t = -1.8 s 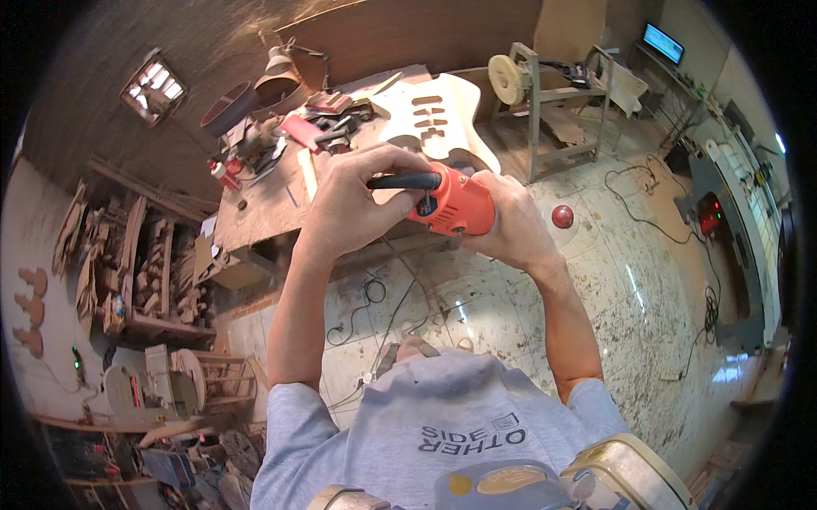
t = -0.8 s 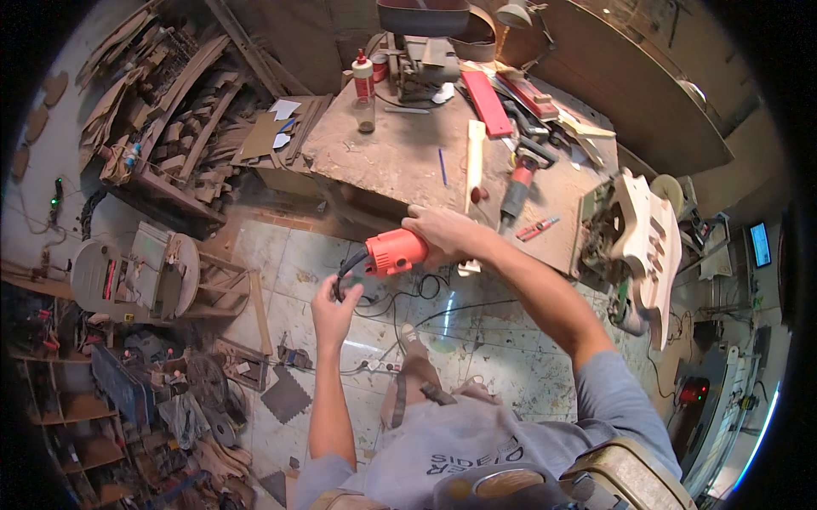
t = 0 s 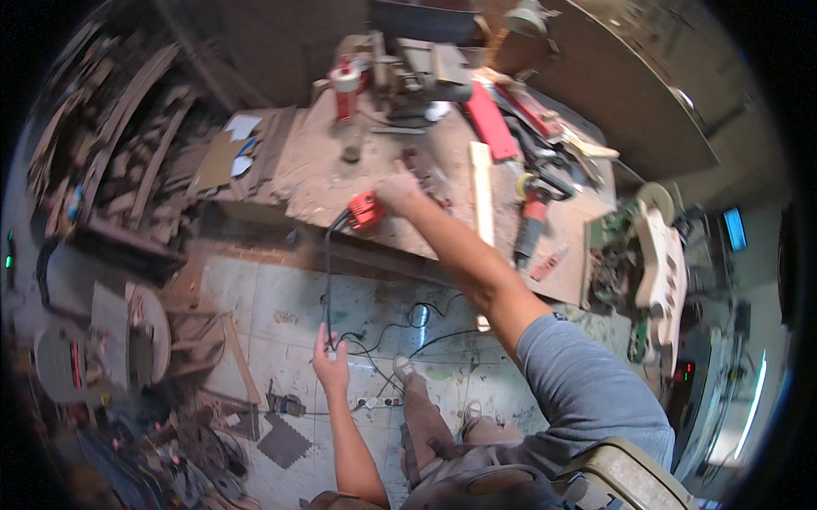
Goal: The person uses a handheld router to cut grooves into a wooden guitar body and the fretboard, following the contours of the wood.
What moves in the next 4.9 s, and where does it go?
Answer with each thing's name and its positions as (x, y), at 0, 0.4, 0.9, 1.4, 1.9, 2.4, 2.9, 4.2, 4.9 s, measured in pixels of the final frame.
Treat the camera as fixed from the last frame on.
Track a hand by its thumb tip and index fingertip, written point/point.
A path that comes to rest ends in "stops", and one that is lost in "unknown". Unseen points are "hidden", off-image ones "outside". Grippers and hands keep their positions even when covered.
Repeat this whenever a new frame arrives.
wooden guitar neck: (483, 217) (483, 217) (472, 220) (468, 224) (687, 265) (683, 388) (658, 378) (636, 385) (627, 382)
left hand: (343, 344)/(325, 325) (371, 331)/(362, 315) (479, 270)/(441, 259) (458, 293)/(441, 293) (586, 390)/(592, 372) (660, 310)/(654, 305) (665, 294)/(658, 290) (653, 303)/(655, 295) (650, 295)/(654, 290)
right hand: (389, 204)/(387, 198) (535, 383)/(531, 375) (681, 367)/(681, 365) (683, 382)/(681, 379) (687, 365)/(711, 315) (660, 402)/(681, 385) (637, 387)/(658, 368) (629, 393)/(653, 365) (628, 400)/(650, 364)

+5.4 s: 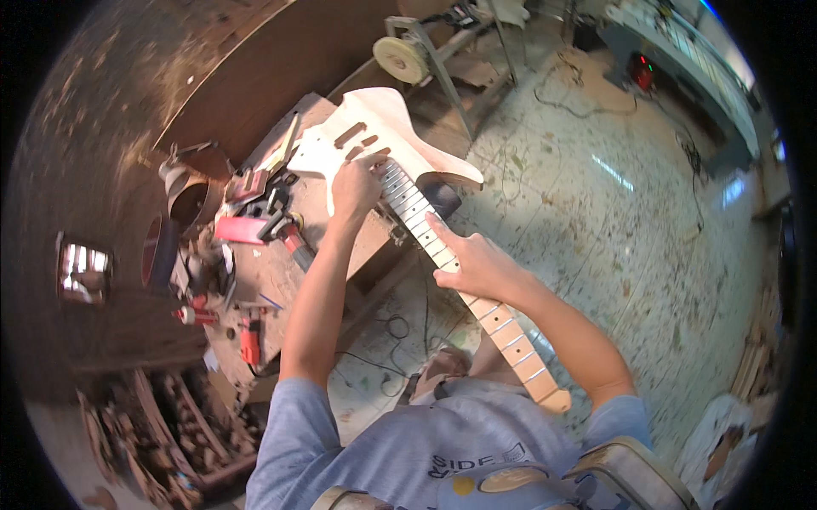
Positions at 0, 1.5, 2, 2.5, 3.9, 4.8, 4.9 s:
wooden guitar neck: (460, 274) (491, 314) (476, 305) (454, 305) (427, 331) (466, 271) (470, 264)
left hand: (381, 167)/(383, 155) (476, 381)/(528, 343) (481, 382)/(526, 347) (387, 260)/(373, 237) (356, 167)/(336, 168) (384, 188)/(391, 166) (384, 187)/(397, 165)
right hand: (444, 276)/(436, 211) (537, 210)/(508, 224) (477, 291)/(462, 291) (465, 332)/(460, 299) (498, 345)/(455, 313) (490, 330)/(485, 271) (483, 310)/(470, 247)

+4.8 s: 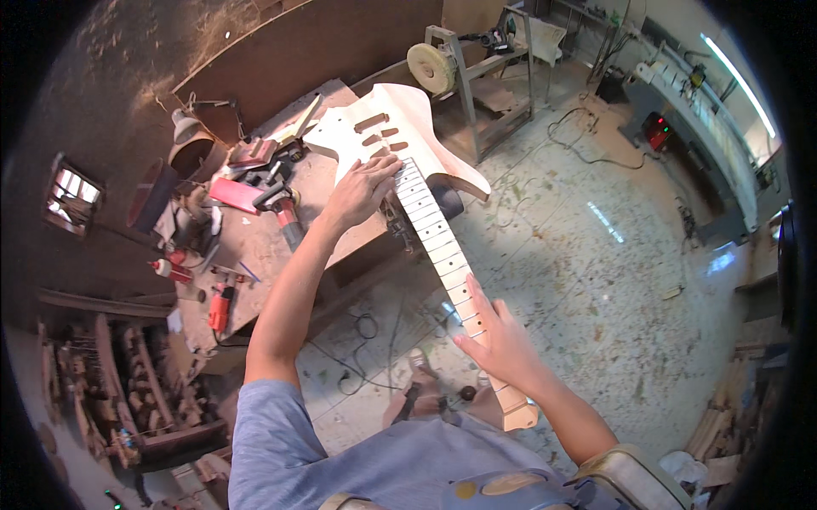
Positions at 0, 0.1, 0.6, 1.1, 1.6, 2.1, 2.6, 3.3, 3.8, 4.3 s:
wooden guitar neck: (453, 274) (458, 268) (477, 267) (473, 269) (462, 268) (414, 209) stops
left hand: (388, 181)/(399, 161) (388, 179)/(405, 162) (384, 181)/(416, 160) (375, 166)/(402, 137) (392, 162)/(405, 141) (381, 170)/(396, 159) (376, 171)/(394, 159) (379, 168)/(396, 158) stops
right hand: (468, 335)/(474, 276) (464, 315)/(462, 251) (437, 219)/(424, 163) (444, 224)/(428, 164) (438, 229)/(426, 169) (425, 241)/(415, 189) stops

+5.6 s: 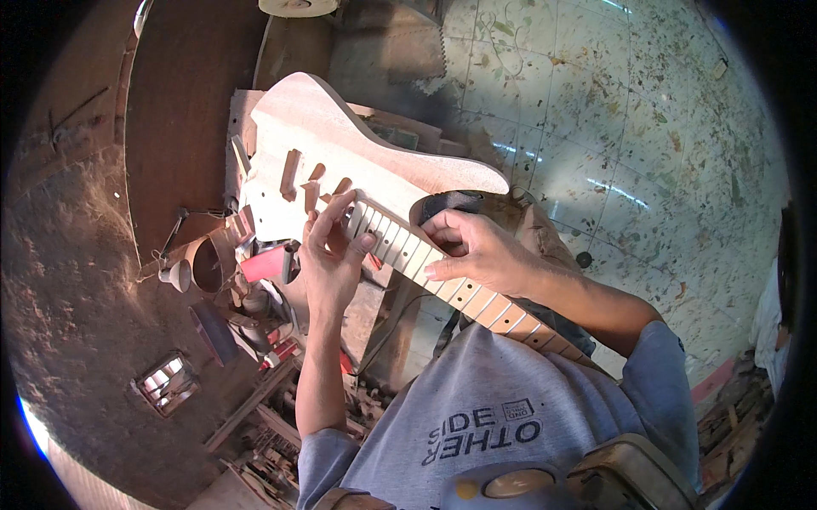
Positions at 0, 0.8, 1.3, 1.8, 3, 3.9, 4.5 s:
wooden guitar neck: (457, 287) (455, 283) (462, 270) (476, 271) (532, 273) (517, 302) (513, 341)
left hand: (369, 242)/(350, 199) (373, 237)/(356, 195) (379, 219)/(348, 181) (365, 214)/(331, 194) (402, 194)/(393, 199) (348, 201)/(335, 211) (362, 224)/(332, 216)
right hand: (426, 274)/(419, 242) (428, 271)/(423, 236) (433, 257)/(430, 224) (483, 283)/(474, 235) (490, 263)/(466, 205) (601, 384)/(572, 345) (605, 394)/(562, 373)

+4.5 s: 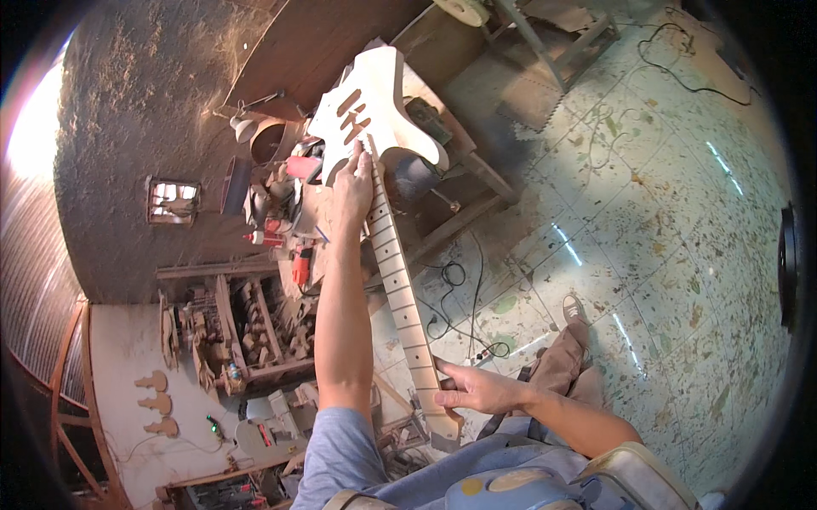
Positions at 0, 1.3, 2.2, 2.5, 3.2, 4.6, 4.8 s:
wooden guitar neck: (397, 291) (383, 253) (383, 241) (383, 236) (383, 237) (382, 247) (382, 252)
left hand: (366, 151)/(357, 140) (358, 170)/(335, 174) (361, 179)/(337, 179) (363, 175)/(338, 177) (363, 176)/(338, 179) (368, 197)/(339, 175) (369, 197)/(338, 174)
right hand: (434, 398)/(420, 360) (528, 328)/(515, 333) (548, 330)/(540, 336) (549, 331)/(543, 338) (554, 327)/(549, 333) (560, 323)/(556, 327) (562, 323)/(557, 327)

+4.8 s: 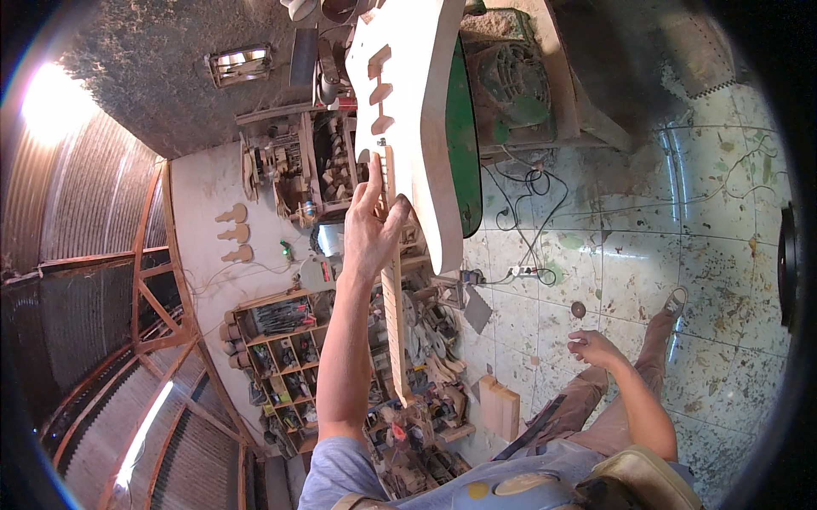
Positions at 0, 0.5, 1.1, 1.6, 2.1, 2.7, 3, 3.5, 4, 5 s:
wooden guitar neck: (392, 283) (404, 274) (408, 266) (362, 267) (402, 234) (441, 132) (433, 120) (454, 118) (427, 121) (427, 121)
left hand: (400, 203)/(372, 157) (411, 199)/(383, 150) (349, 252)/(296, 235) (271, 290)/(266, 269) (324, 225)/(332, 209) (427, 183)/(432, 180) (445, 232)/(451, 234) (408, 161)/(416, 161) (435, 166)/(436, 167) (432, 175)/(435, 176)
right hand: (569, 346)/(570, 338) (585, 345)/(588, 336) (631, 353)/(639, 341) (447, 344)/(451, 301) (449, 296)/(461, 287) (439, 202)/(442, 207) (434, 181)/(437, 186) (450, 177)/(467, 181) (429, 119)/(445, 115) (440, 61)/(440, 48)

